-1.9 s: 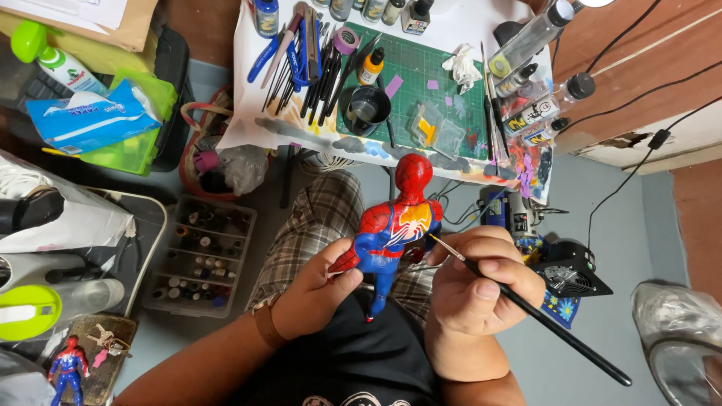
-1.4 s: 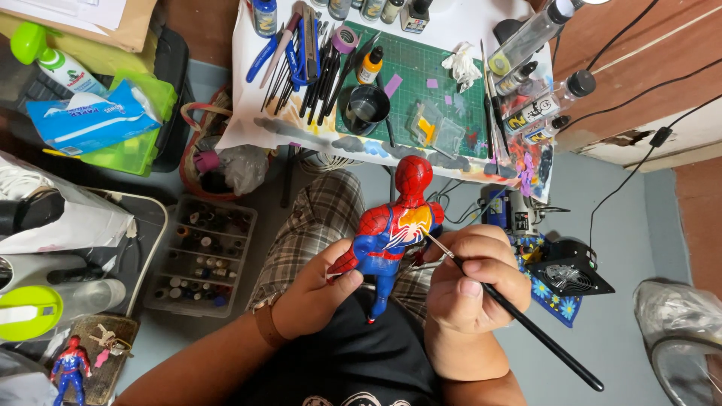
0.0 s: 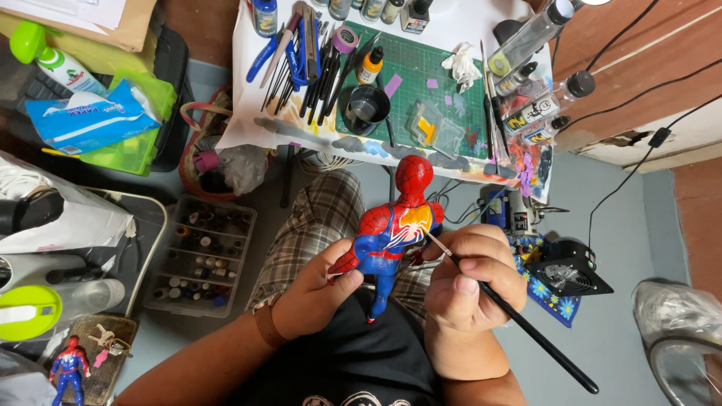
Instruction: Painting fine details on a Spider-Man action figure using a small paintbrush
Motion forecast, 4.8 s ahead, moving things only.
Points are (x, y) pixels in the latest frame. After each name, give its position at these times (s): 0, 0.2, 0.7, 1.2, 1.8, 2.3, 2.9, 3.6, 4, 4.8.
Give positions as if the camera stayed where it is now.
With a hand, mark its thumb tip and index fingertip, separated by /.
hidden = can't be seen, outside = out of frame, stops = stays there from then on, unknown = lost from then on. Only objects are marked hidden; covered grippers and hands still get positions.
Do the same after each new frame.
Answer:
large Spider-Man action figure: (394, 237) (394, 237) (394, 237) (394, 237) (394, 238) (395, 238) (389, 230) (392, 228) (392, 227) (359, 207)
black-handled fine paintbrush: (510, 310) (509, 311) (509, 312) (510, 309) (511, 309) (511, 311) (507, 296) (494, 304) (493, 305) (510, 137)
left hand: (364, 272)/(377, 253) (364, 272)/(377, 257) (363, 272)/(377, 257) (364, 273)/(376, 259) (364, 273)/(377, 257) (365, 273)/(378, 260) (360, 261)/(370, 249) (367, 259)/(370, 260) (366, 262)/(371, 261) (337, 239)/(347, 218)
right hand: (466, 276)/(467, 270) (467, 278)/(468, 271) (468, 280)/(468, 271) (467, 276)/(467, 270) (467, 276)/(468, 267) (468, 277)/(469, 269) (466, 272)/(465, 263) (447, 263)/(448, 258) (447, 260)/(447, 257) (481, 129)/(475, 134)

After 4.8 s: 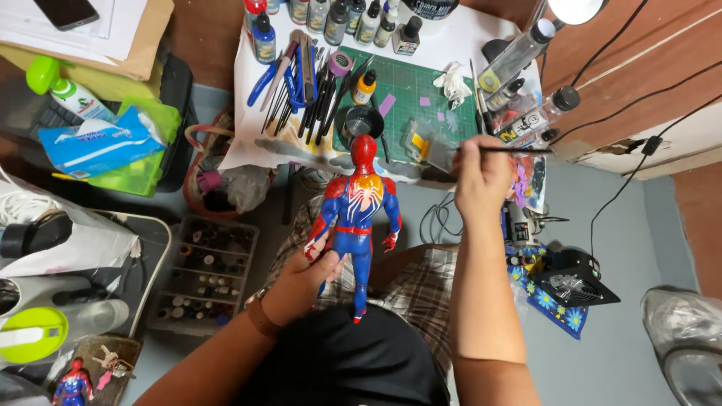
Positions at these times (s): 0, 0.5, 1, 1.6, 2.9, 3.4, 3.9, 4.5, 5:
large Spider-Man action figure: (357, 221) (359, 221) (363, 227) (392, 252) (396, 253) stops
black-handled fine paintbrush: (499, 150) (464, 125) (523, 157) (504, 325) (496, 332) stops
left hand: (336, 253)/(345, 232) (340, 249)/(346, 248) (341, 257)/(346, 252) (356, 284)/(376, 256) stops
right hand: (471, 143)/(466, 148) (445, 129)/(442, 136) (492, 148)/(486, 145) (457, 291)/(474, 295) (454, 296)/(459, 291) (450, 294)/(455, 290) stops

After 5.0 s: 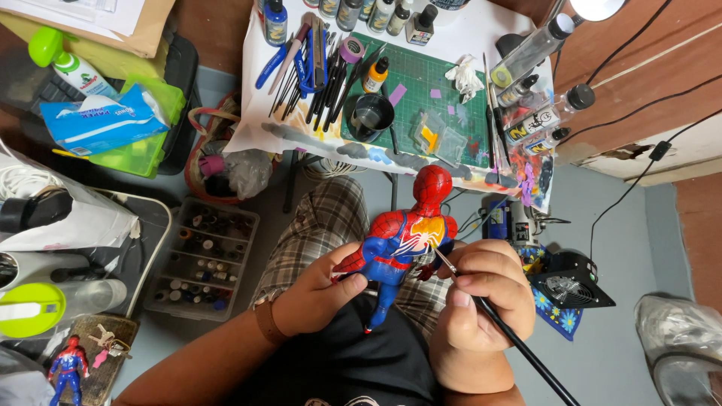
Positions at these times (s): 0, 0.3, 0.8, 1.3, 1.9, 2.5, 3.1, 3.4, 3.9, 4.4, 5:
black-handled fine paintbrush: (509, 332) (509, 330) (510, 330) (510, 330) (510, 331) (509, 334) (509, 334) (509, 334) (508, 332) (510, 332) (492, 320)

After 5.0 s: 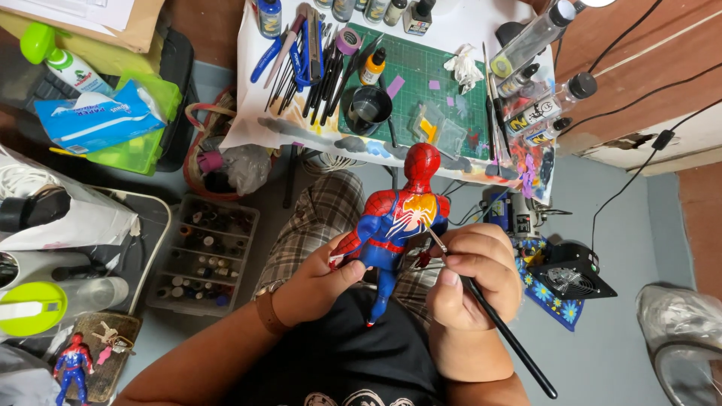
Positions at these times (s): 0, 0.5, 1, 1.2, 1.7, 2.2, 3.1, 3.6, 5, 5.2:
large Spider-Man action figure: (396, 231) (397, 232) (397, 232) (397, 233) (397, 232) (397, 233) (397, 234) (376, 218) (375, 219) (385, 230)
black-handled fine paintbrush: (491, 311) (493, 311) (493, 309) (495, 309) (488, 315) (488, 318) (489, 321) (536, 271) (527, 262) (502, 299)
left hand: (359, 267)/(371, 240) (357, 267)/(369, 243) (360, 268)/(373, 243) (359, 268)/(372, 245) (358, 268)/(369, 242) (358, 268)/(371, 243) (358, 269)/(372, 248) (353, 246)/(361, 239) (363, 258)/(367, 249) (373, 269)/(386, 251)
right hand: (448, 269)/(451, 266) (447, 266)/(449, 263) (445, 265)/(448, 262) (453, 275)/(456, 269) (446, 270)/(451, 266) (448, 274)/(451, 268) (445, 274)/(448, 271) (509, 239)/(502, 237) (494, 244)/(487, 234) (471, 274)/(482, 267)

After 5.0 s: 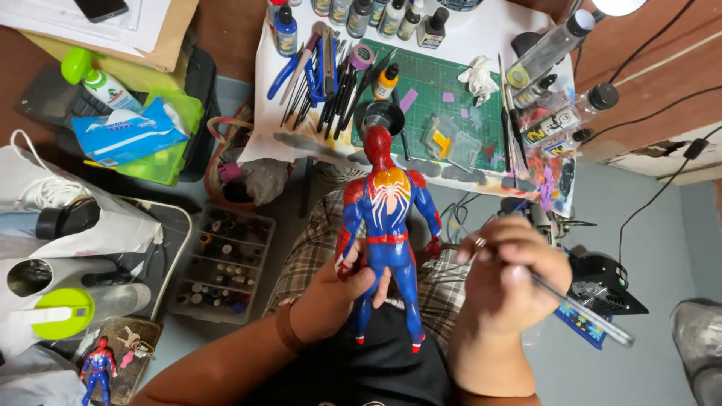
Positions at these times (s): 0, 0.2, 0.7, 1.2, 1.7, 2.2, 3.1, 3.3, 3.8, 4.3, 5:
large Spider-Man action figure: (387, 235) (396, 245) (399, 253) stops
black-handled fine paintbrush: (541, 284) (516, 322) (482, 322) (486, 324) (488, 326) (489, 326) (491, 328) (491, 328) (495, 330) (493, 330) (488, 325)
left hand: (374, 273)/(379, 265) (384, 285)/(398, 266) (388, 293)/(395, 287) (390, 293)/(395, 291) (388, 295)/(394, 285) (389, 292)/(396, 290) (391, 294)/(392, 295) (391, 294)/(397, 280) (391, 294)/(397, 285) (392, 294)/(393, 293) (390, 294)/(396, 284)
right hand: (507, 265)/(500, 254) (483, 296)/(494, 289) (453, 293)/(468, 286) (454, 294)/(466, 284) (454, 289)/(465, 283) (452, 287)/(463, 280) (453, 290)/(466, 283) (454, 290)/(466, 285) (464, 295)/(473, 288) (457, 293)/(470, 286) (454, 288)/(468, 281)

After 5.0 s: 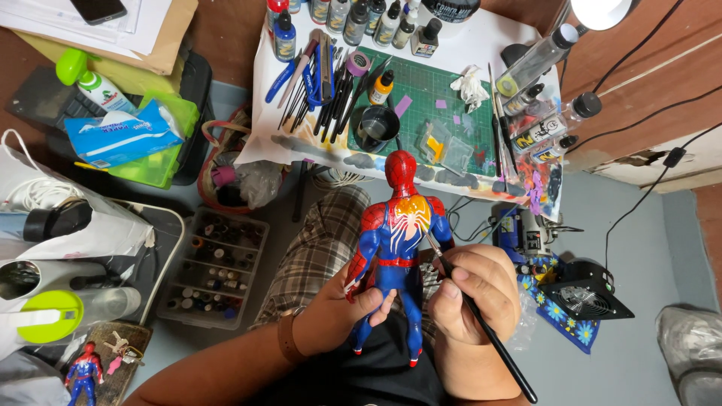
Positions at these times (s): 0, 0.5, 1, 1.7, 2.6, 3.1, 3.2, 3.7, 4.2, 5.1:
left hand: (386, 292)/(392, 282) (387, 293)/(392, 283) (385, 293)/(392, 283) (387, 293)/(392, 280) (387, 294)/(391, 285) (388, 294)/(392, 289) (388, 294)/(392, 290) (388, 294)/(391, 289) (381, 282)/(391, 278) (381, 287)/(355, 283)
right hand: (449, 283)/(462, 277) (449, 283)/(462, 277) (449, 285)/(461, 277) (449, 283)/(460, 277) (452, 287)/(464, 281) (453, 290)/(466, 284) (455, 290)/(468, 284) (461, 293)/(471, 288) (458, 286)/(459, 278) (440, 273)/(445, 268)

